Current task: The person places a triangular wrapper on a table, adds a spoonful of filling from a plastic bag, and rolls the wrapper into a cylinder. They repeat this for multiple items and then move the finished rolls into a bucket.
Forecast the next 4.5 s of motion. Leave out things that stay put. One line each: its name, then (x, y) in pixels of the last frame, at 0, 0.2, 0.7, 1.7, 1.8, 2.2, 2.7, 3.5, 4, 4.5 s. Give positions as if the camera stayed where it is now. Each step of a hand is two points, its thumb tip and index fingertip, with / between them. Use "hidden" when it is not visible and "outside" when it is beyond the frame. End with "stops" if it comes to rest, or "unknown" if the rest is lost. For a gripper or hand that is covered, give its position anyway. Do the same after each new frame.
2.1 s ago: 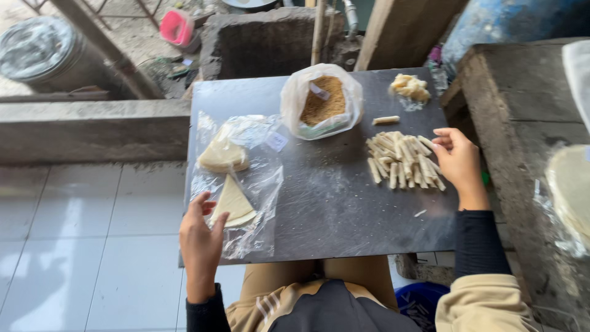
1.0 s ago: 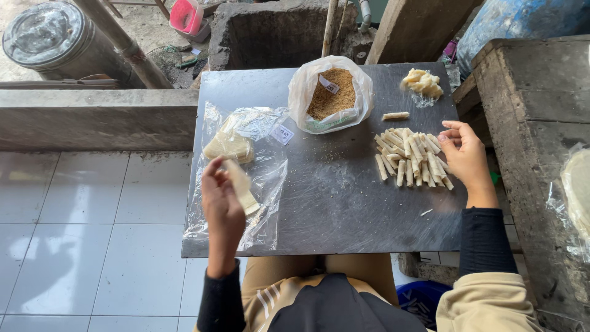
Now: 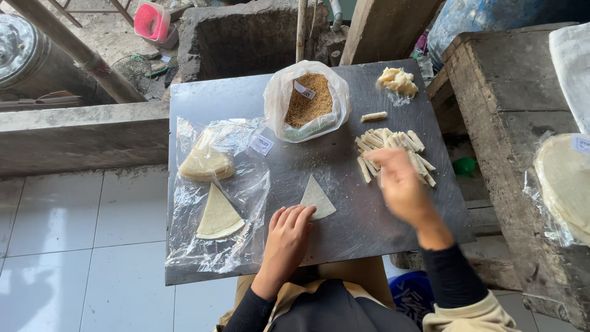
small plastic spoon with label: (304, 90) (304, 90) (304, 90) (304, 90) (304, 90) (297, 88) (300, 92) (305, 99) (328, 119) (313, 200)
left hand: (309, 223)/(312, 206) (302, 226)/(312, 208) (301, 229)/(310, 210) (299, 229)/(309, 213) (299, 230)/(309, 213) (304, 225)/(305, 211) (306, 225)/(307, 211) (306, 225)/(306, 211) (303, 220)/(294, 201) (297, 217)/(288, 197)
right hand: (383, 170)/(368, 157) (339, 193)/(313, 175) (324, 187)/(308, 167) (337, 153)/(324, 137) (329, 123)/(323, 102) (305, 90)/(296, 69) (307, 80)/(294, 59) (310, 93)/(303, 65) (337, 117)/(341, 88) (321, 202)/(306, 187)

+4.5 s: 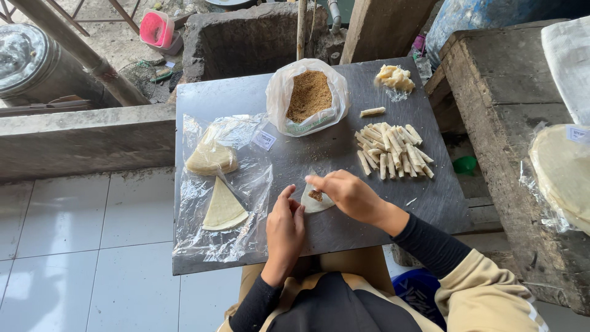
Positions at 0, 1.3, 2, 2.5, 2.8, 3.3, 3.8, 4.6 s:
triangular pastry wrapper: (316, 199) (317, 190) (318, 189) (315, 186) (313, 183) stops
small plastic spoon with label: (316, 189) (305, 87) stops
left hand: (300, 207)/(292, 187) (312, 200)/(307, 180) (311, 203)/(309, 179) (316, 204)/(310, 181) (312, 208)/(315, 189) (313, 195)/(310, 174) (310, 198)/(306, 174) (309, 187)/(305, 171)
right hand: (324, 192)/(309, 176) (330, 144)/(332, 128) (332, 200)/(334, 178) (321, 199)/(323, 179) (320, 199)/(318, 177) (319, 193)/(316, 170) (321, 192)/(317, 170) (318, 186)/(318, 167)

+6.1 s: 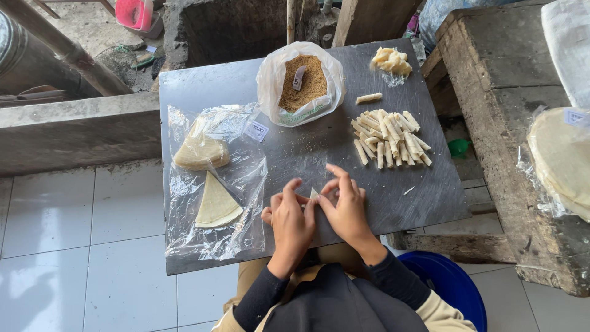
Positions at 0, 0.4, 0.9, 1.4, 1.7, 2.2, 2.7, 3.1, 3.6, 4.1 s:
triangular pastry wrapper: (217, 204) (217, 204) (217, 204) (221, 199) (220, 200) (221, 196) (201, 202) (316, 200) (314, 208) (314, 208)
left hand: (313, 201)/(298, 182) (299, 174)/(279, 150) (241, 197)/(219, 178) (234, 215)/(218, 196) (237, 218)/(220, 198) (228, 210)/(217, 194) (202, 205)/(182, 189) (331, 213)/(329, 194) (313, 219)/(304, 197) (308, 222)/(297, 202)
right hand: (317, 198)/(329, 167) (315, 166)/(328, 139) (373, 152)/(373, 147) (426, 138)/(431, 120) (423, 135)/(427, 120) (417, 90)/(402, 74) (414, 104)/(413, 86) (355, 177)/(343, 168) (329, 190)/(311, 187) (322, 195)/(305, 183)

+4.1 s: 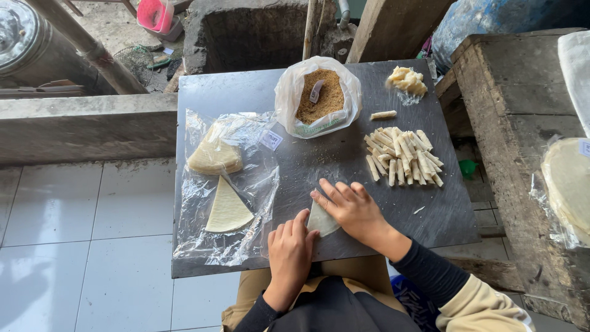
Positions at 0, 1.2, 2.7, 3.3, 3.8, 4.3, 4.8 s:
small plastic spoon with label: (316, 90) (314, 85) hidden (332, 112) (328, 215) (329, 160) (330, 109)
left hand: (315, 232)/(306, 210) (314, 237)/(305, 213) (314, 234)/(302, 207) (312, 232)/(296, 206) (311, 233)/(294, 207) (309, 234)/(292, 208) (317, 230)/(304, 206)
right hand: (330, 205)/(314, 192) (315, 90)/(317, 68) (313, 95)/(295, 78) (341, 103)/(344, 78) (338, 216)/(319, 205) (325, 229)/(307, 225) (339, 106)/(343, 93)

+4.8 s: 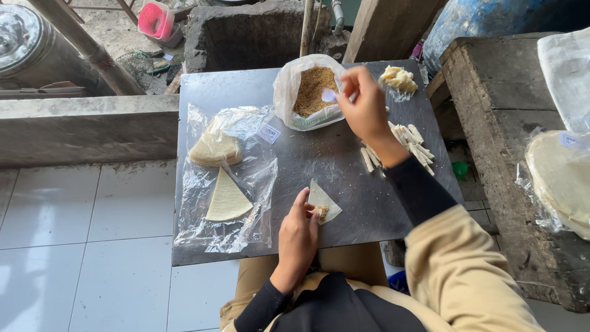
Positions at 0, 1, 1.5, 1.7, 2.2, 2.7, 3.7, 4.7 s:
triangular pastry wrapper: (321, 204) (324, 197) (320, 193) (320, 193) (322, 192) (318, 186) stops
small plastic spoon with label: (329, 95) (317, 88) stops
left hand: (316, 214)/(304, 189) (321, 212)/(309, 185) (321, 212)/(310, 185) (321, 221)/(315, 190) (320, 207)/(319, 190) (317, 199)/(312, 172) (315, 197)/(313, 178) (316, 196)/(311, 177)
right hand: (338, 92)/(342, 80) (340, 208)/(344, 184) (328, 207)/(335, 181) (324, 207)/(328, 180) (329, 208)/(326, 180) (323, 195)/(314, 168) (325, 195)/(320, 171) (325, 192)/(323, 170)

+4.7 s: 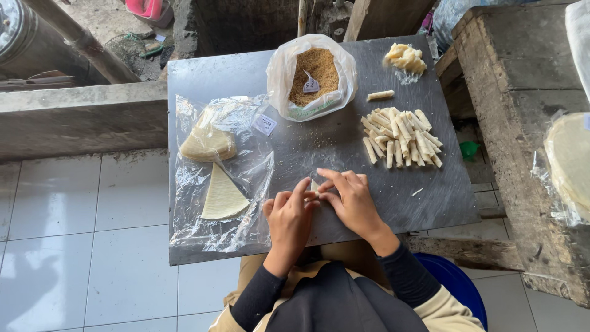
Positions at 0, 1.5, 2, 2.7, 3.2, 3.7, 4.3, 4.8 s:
triangular pastry wrapper: (223, 196) (223, 196) (221, 191) (213, 192) (318, 190) (319, 195) stops
left hand: (312, 198)/(306, 178) (235, 209)/(218, 187) (230, 203)/(220, 187) (206, 189)/(193, 172) (330, 219)/(335, 198) (308, 210)/(299, 191) (309, 207)/(302, 188) (306, 206)/(301, 188)
right hand: (322, 193)/(318, 170) (424, 110)/(428, 100) (423, 117)/(427, 109) (427, 125)/(431, 116) (373, 167)/(363, 154) (435, 88)/(419, 69) (429, 86)/(411, 75) (343, 175)/(319, 171)

